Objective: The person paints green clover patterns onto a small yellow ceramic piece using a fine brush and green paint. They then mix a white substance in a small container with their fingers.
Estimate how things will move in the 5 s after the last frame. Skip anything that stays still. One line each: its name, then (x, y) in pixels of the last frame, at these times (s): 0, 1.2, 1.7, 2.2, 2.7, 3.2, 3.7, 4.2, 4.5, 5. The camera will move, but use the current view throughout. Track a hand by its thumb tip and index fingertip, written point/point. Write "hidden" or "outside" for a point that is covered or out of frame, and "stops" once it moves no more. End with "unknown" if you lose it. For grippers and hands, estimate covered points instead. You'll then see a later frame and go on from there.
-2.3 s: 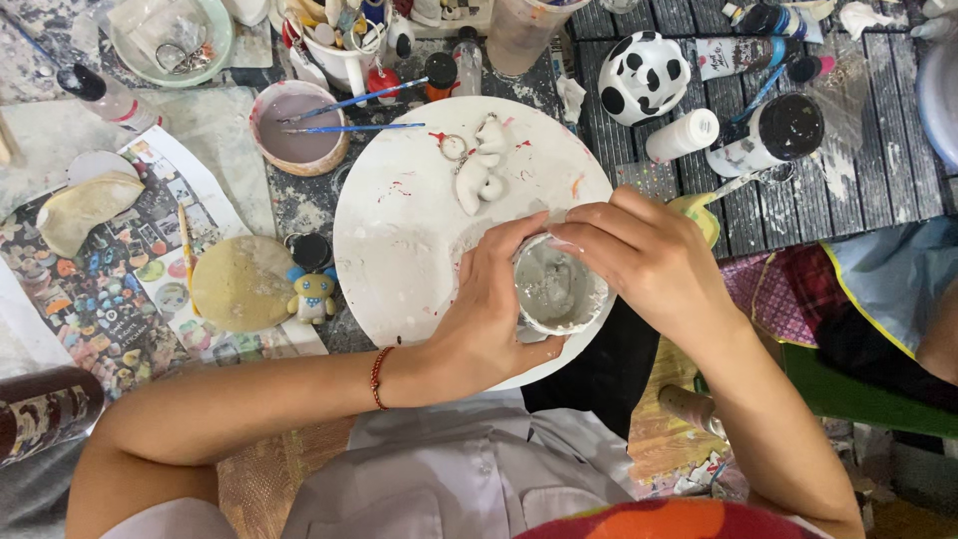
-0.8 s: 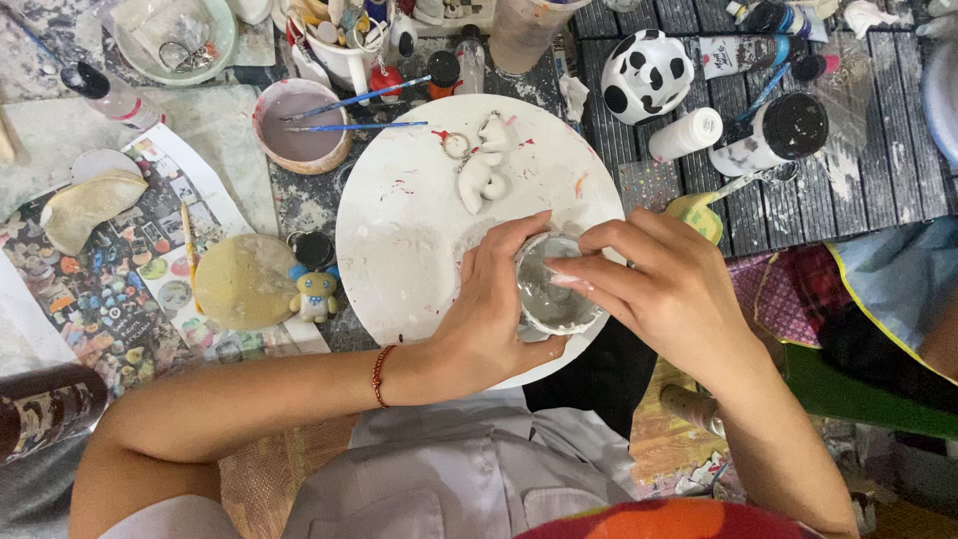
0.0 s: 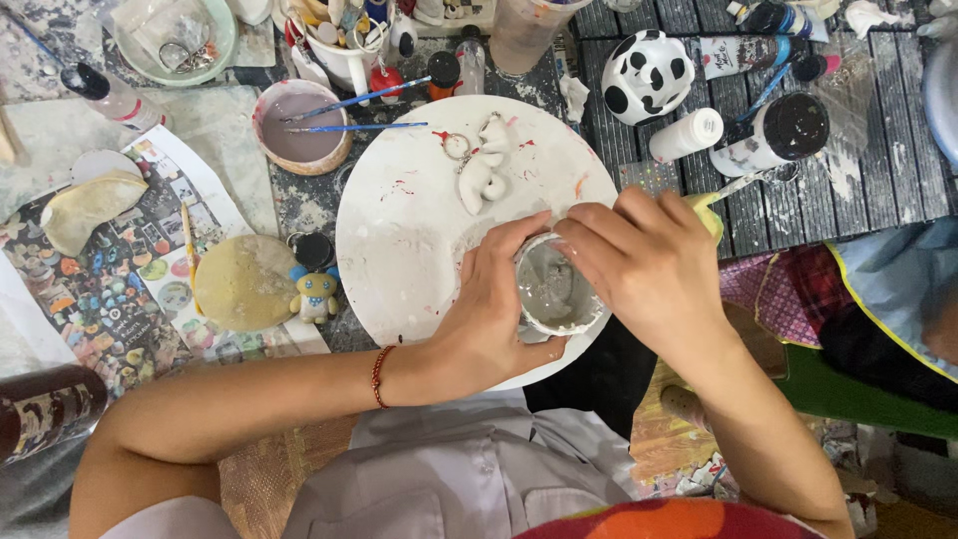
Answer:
right hand: (567, 251)/(573, 237) (569, 262)/(576, 240) (582, 262)/(578, 235) (581, 257)/(577, 239) (569, 258)/(562, 235) (565, 261)/(559, 241) (568, 253)/(576, 239) (577, 259)/(564, 236) (589, 269)/(583, 250) (613, 282)/(634, 246)

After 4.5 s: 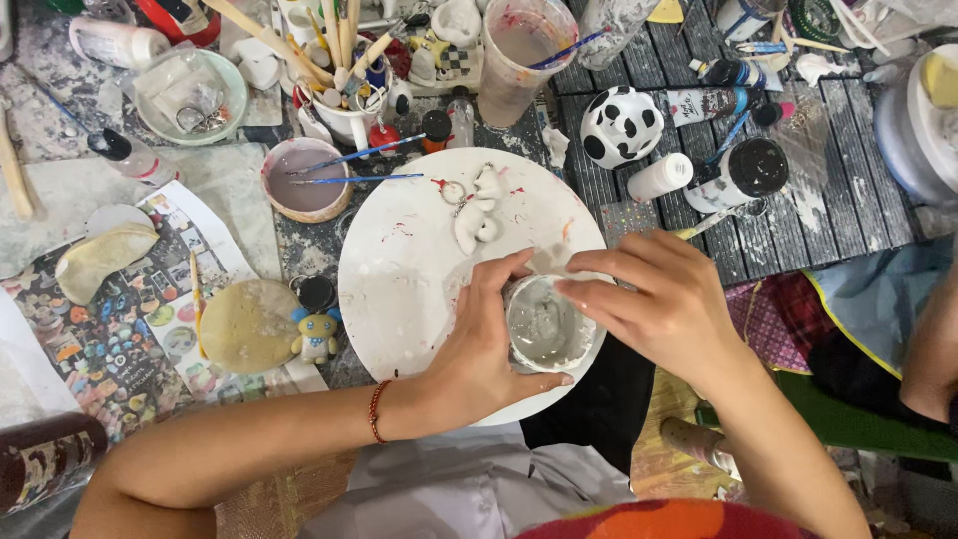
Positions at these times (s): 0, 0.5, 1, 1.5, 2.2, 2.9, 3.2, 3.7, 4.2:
left hand: (562, 381)/(522, 251) (559, 384)/(529, 252) (565, 376)/(535, 258) (560, 380)/(535, 262) stops
right hand: (572, 301)/(565, 284) (595, 313)/(612, 279) (579, 319)/(595, 289) (583, 309)/(592, 309) (604, 330)/(593, 304) (573, 345)/(551, 321) (565, 337)/(559, 323) (572, 347)/(556, 321) (576, 340)/(559, 314)

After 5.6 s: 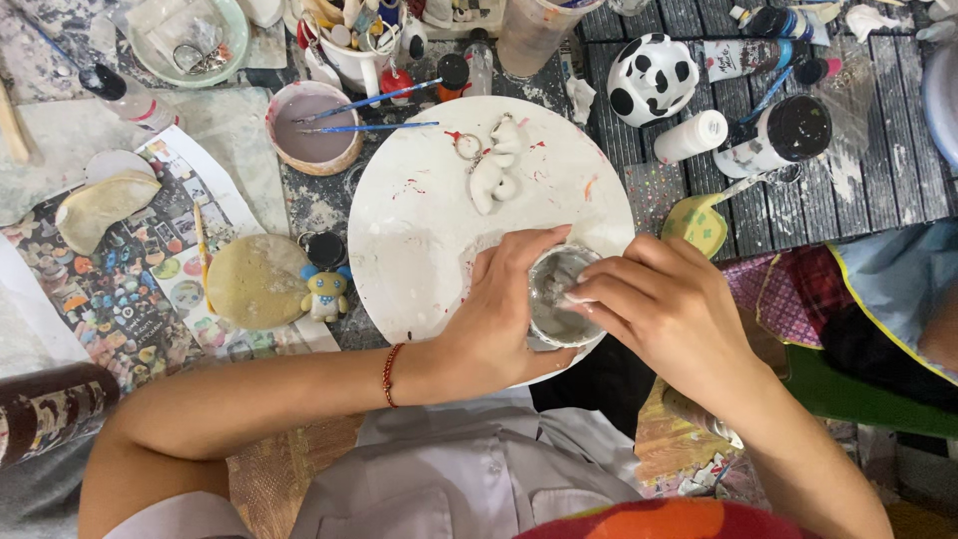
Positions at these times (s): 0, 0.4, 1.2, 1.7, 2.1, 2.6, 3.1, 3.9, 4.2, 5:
left hand: (579, 350)/(560, 230) (579, 348)/(558, 231) (572, 349)/(564, 233) (570, 348)/(564, 232) (568, 349)/(560, 234) (572, 348)/(557, 231) (572, 350)/(554, 234) (571, 349)/(559, 234) (560, 362)/(555, 233) (572, 350)/(562, 238)
right hand: (583, 311)/(581, 293) (604, 292)/(612, 239) (611, 285)/(587, 246) (607, 286)/(586, 242) (613, 288)/(592, 255) (599, 311)/(594, 297) (602, 311)/(573, 281) (580, 265)/(603, 247) (609, 268)/(619, 238) (588, 281)/(612, 261)

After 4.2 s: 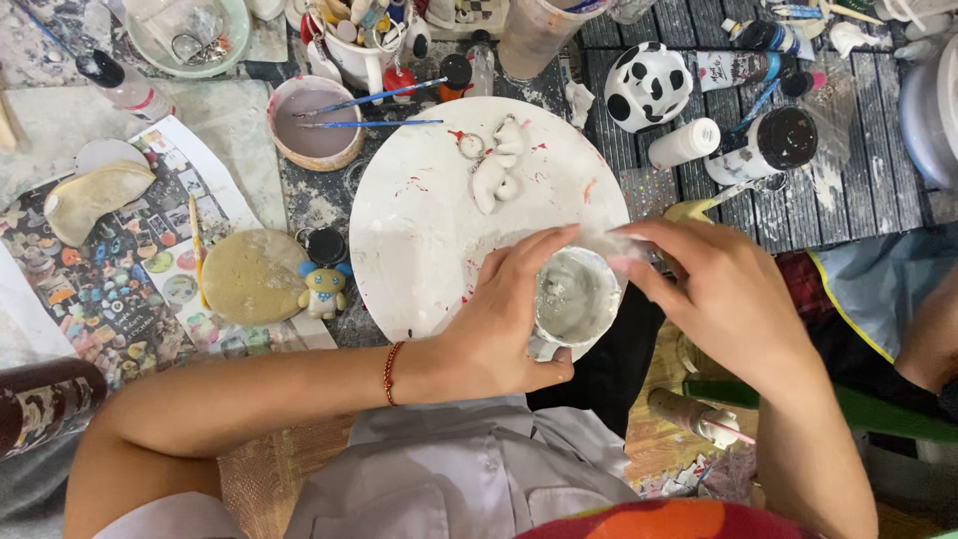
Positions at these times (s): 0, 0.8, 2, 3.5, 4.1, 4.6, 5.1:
right hand: (616, 269)/(626, 240) (594, 281)/(619, 262) (621, 324)/(607, 299) (604, 322)/(597, 301) (600, 277)/(609, 251) (592, 265)/(604, 252) (592, 258)/(597, 250)

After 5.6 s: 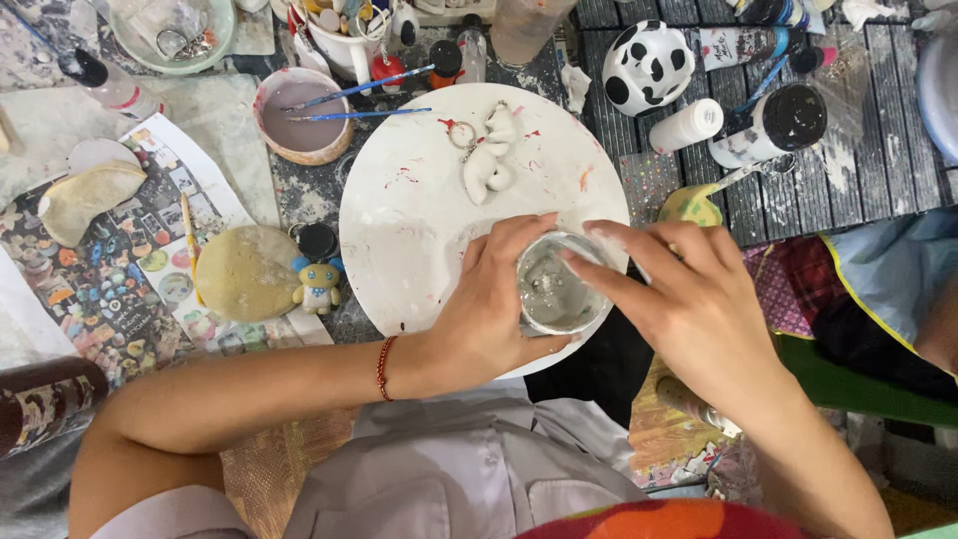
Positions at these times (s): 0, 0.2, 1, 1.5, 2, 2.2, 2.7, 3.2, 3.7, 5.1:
left hand: (572, 339)/(549, 218) (562, 339)/(546, 221) (566, 335)/(554, 224) (570, 336)/(555, 224) (565, 339)/(555, 222) (568, 337)/(556, 222) (571, 337)/(554, 220) (572, 334)/(550, 220) (565, 339)/(552, 223) (556, 351)/(548, 211)
right hand: (623, 301)/(584, 259) (604, 271)/(621, 233) (579, 266)/(594, 237) (581, 262)/(589, 235) (579, 264)/(588, 238) (584, 273)/(590, 240) (578, 266)/(589, 238) (573, 269)/(588, 238) (574, 266)/(581, 240) (598, 291)/(596, 232)

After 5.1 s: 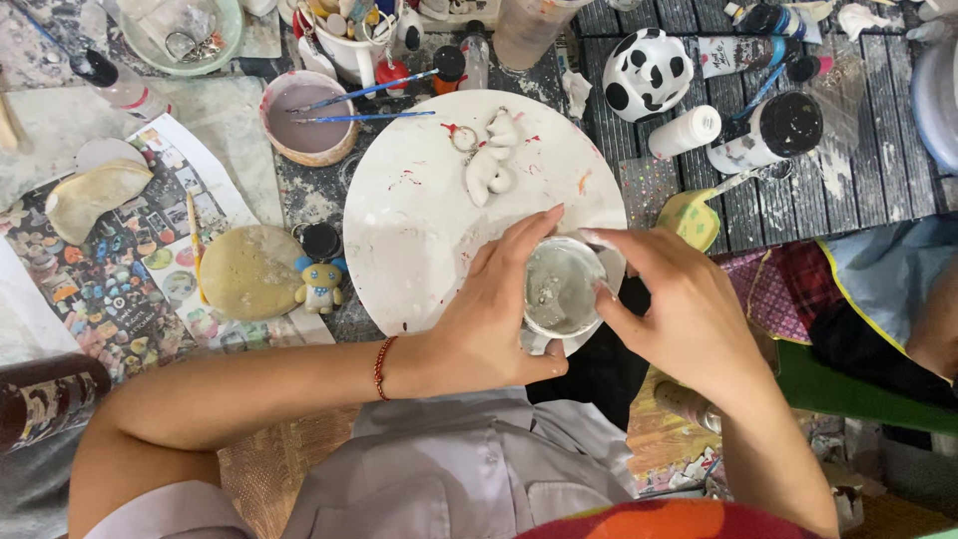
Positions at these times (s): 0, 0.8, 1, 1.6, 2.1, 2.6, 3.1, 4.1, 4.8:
left hand: (557, 352)/(549, 214) (563, 349)/(560, 228) (560, 348)/(560, 230) (560, 352)/(560, 233) (564, 352)/(560, 234) (562, 352)/(561, 236) (561, 354)/(560, 234) (567, 363)/(567, 240) (574, 357)/(567, 245)
right hand: (599, 293)/(597, 235) (579, 273)/(584, 243) (573, 269)/(585, 243) (582, 276)/(591, 249) (593, 279)/(590, 248) (603, 276)/(587, 245) (590, 271)/(592, 249) (601, 284)/(604, 252) (580, 268)/(599, 257)

